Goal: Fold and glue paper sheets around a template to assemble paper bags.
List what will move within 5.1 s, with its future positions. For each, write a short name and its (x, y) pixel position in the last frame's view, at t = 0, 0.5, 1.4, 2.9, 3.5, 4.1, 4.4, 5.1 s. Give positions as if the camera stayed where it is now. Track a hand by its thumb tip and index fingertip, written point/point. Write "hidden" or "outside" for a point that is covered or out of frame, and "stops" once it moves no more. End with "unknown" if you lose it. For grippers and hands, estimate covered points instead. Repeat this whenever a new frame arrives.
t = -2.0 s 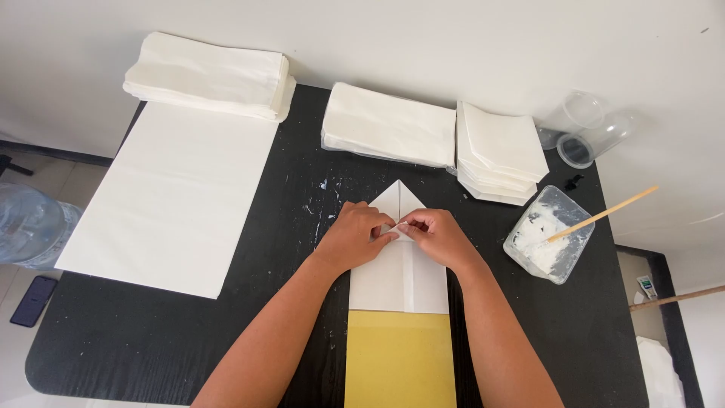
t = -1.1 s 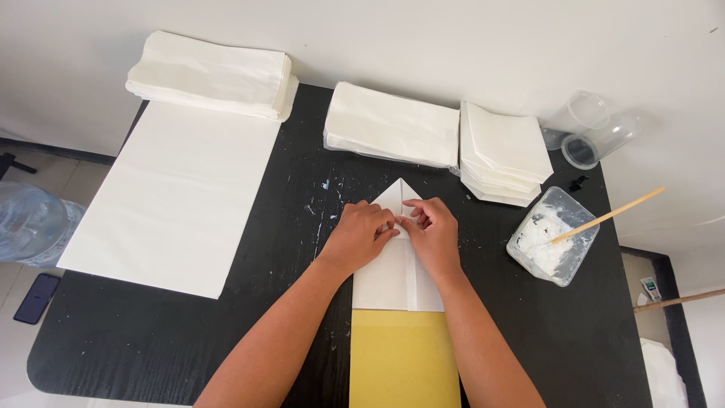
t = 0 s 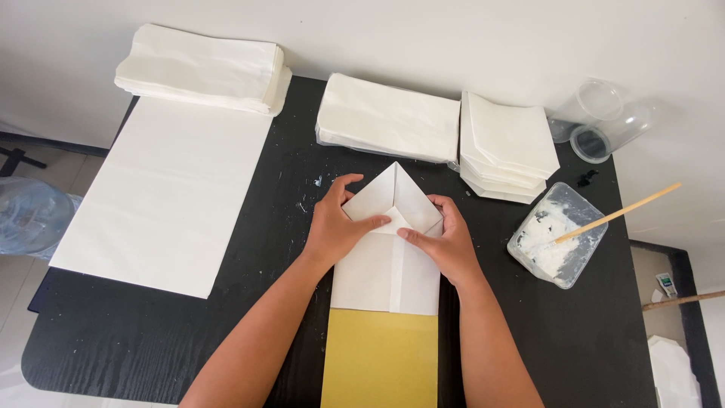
white folded paper bag: (387, 247) (400, 252) (410, 264) (411, 269) (413, 272) (411, 273) (409, 273) (409, 266)
yellow cardboard template: (381, 358) (395, 365) (418, 381) (426, 387) (424, 387) (423, 387) (420, 385) (417, 374)
left hand: (386, 222)/(360, 178) (393, 233)/(381, 189) (402, 244)/(394, 232) (411, 216)/(402, 205) (392, 215)/(398, 209) (408, 214)/(422, 204) (412, 222)/(429, 213) (411, 229)/(399, 193)
right hand: (394, 234)/(423, 204) (406, 224)/(427, 219) (411, 228)/(436, 230) (408, 232)/(418, 215) (410, 232)/(421, 218) (405, 233)/(415, 217) (407, 231)/(416, 218) (413, 224)/(419, 213)

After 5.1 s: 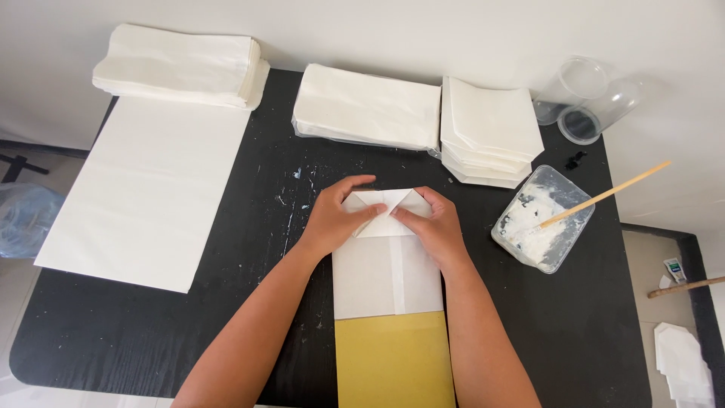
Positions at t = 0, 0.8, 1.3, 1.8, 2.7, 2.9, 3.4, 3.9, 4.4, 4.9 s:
white folded paper bag: (386, 254) (383, 248) (382, 247) (382, 250) (382, 250) (382, 251) (386, 251) (382, 250) (392, 239) (396, 244)
yellow cardboard template: (393, 362) (386, 356) (383, 356) (382, 358) (381, 355) (381, 351) (384, 356) (380, 350) (383, 342) (383, 334)
left hand: (386, 215)/(375, 180) (379, 211)/(376, 172) (348, 181)/(365, 170) (379, 216)/(372, 171) (441, 155)/(432, 97) (482, 152)/(462, 72) (388, 213)/(366, 173) (370, 195)/(372, 184) (381, 229)/(382, 206) (383, 229)/(383, 208)
right hand: (389, 211)/(396, 200) (386, 202)/(400, 201) (387, 202)/(401, 200) (389, 205)/(403, 207) (390, 205)/(405, 206) (387, 206)/(403, 206) (389, 206)/(403, 207) (384, 207)/(400, 205) (414, 195)/(426, 180) (602, 190)/(653, 187)

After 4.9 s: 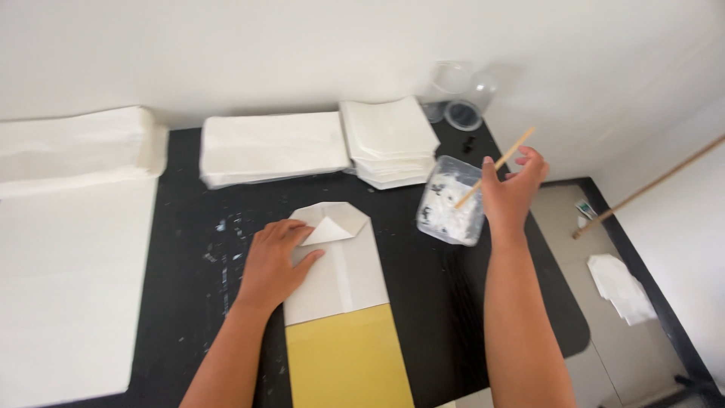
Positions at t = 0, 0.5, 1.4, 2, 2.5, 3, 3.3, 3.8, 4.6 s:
wooden glue stick: (495, 169) (493, 168) (515, 172) (533, 174) (523, 170) (565, 178) (518, 176) (423, 175) (408, 176)
left hand: (317, 252)/(312, 233) (319, 252)/(312, 231) (319, 252)/(311, 230) (320, 252)/(311, 224) (322, 254)/(301, 223) (320, 255)/(304, 226) (319, 254)/(307, 225) (320, 249)/(305, 216) (345, 267)/(342, 245)
right hand: (488, 163)/(522, 150) (480, 170)/(480, 169) (478, 177)/(484, 173) (489, 180)/(500, 168) (484, 187)/(493, 171) (516, 184)/(528, 168) (473, 176)/(498, 165) (389, 182)/(407, 164) (382, 178)/(395, 168)

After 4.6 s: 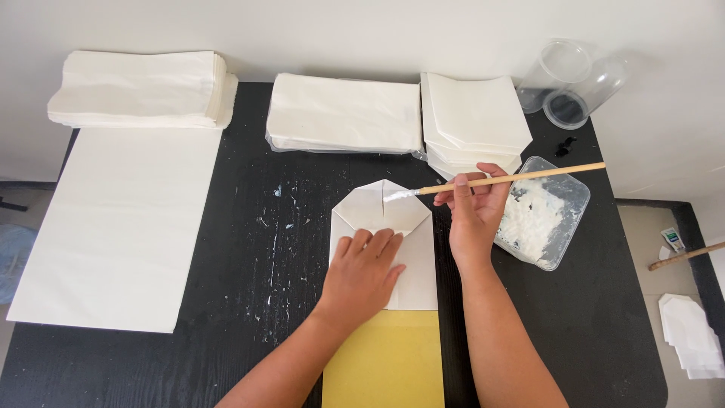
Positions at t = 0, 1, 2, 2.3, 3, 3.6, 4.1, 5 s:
wooden glue stick: (495, 180) (455, 184) (460, 190) (461, 190) (462, 193) (473, 196) (475, 196) (461, 198)
left hand: (400, 266)/(400, 241) (420, 294)/(398, 247) (420, 298)/(400, 252) (421, 301)/(401, 254) (421, 304)/(402, 258) (433, 322)/(410, 260) stops
right hand: (463, 177)/(481, 167) (411, 198)/(425, 185) (420, 200)/(432, 186) (423, 204)/(433, 190) (421, 207)/(429, 192) (434, 214)/(438, 200) (435, 214)/(439, 203) (416, 211)/(422, 201)

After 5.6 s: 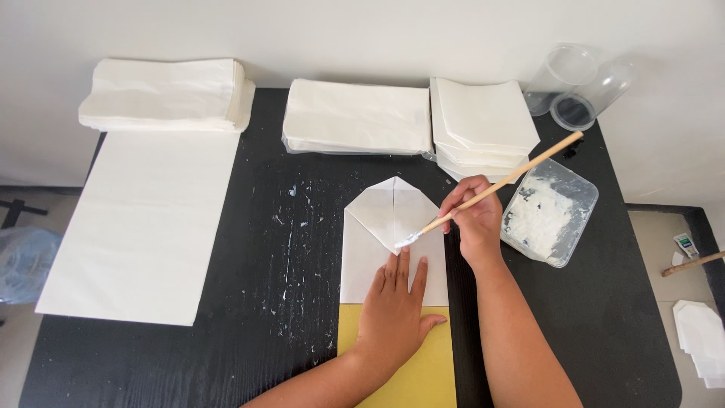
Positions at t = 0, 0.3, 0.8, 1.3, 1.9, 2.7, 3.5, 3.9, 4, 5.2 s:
wooden glue stick: (489, 190) (527, 187) (523, 239) (513, 263) (509, 266) (507, 264) (513, 265) (514, 267) (520, 270) (515, 272)
left hand: (444, 317)/(424, 259) (456, 305)/(435, 277) (390, 253)/(397, 228) (387, 248)/(394, 237) stops
right hand: (449, 207)/(454, 198) (481, 193)/(491, 185) (488, 231)/(497, 233) (470, 254)/(479, 256) (469, 256)/(478, 257) (472, 253)/(478, 257) (475, 251)/(483, 254) (477, 253)/(487, 257) (484, 253)/(495, 257) (474, 256)/(488, 255)

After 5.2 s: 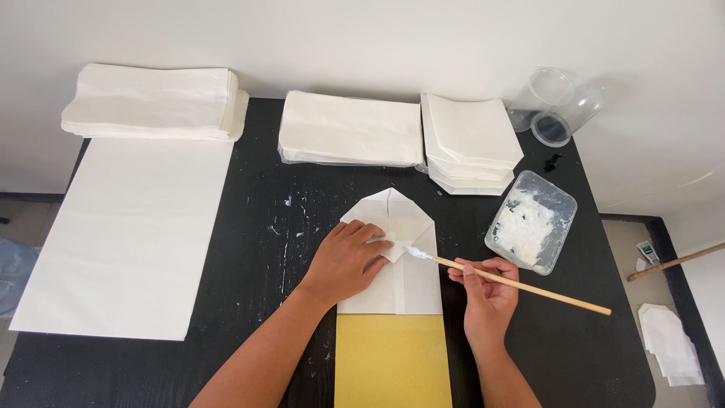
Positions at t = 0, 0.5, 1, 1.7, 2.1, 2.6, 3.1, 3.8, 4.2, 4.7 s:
wooden glue stick: (507, 281) (502, 279) (573, 271) (608, 198) (592, 198) (579, 188) stops
left hand: (385, 258)/(389, 246) (386, 258)/(389, 246) (386, 261)/(394, 251) (384, 260)/(391, 245) (382, 259)/(391, 244) (385, 258)/(393, 243) (377, 256)/(384, 238) (372, 238)/(375, 215) (370, 229)/(373, 211) (385, 246)/(388, 224)
right hand: (468, 267)/(481, 265) (463, 266)/(476, 265) (533, 252)/(552, 250) (570, 202)/(594, 190) (565, 199)/(597, 197) (426, 263)/(415, 232) (395, 264)/(396, 231) (400, 235)/(406, 212) (398, 231)/(406, 211) (399, 232)/(404, 216)

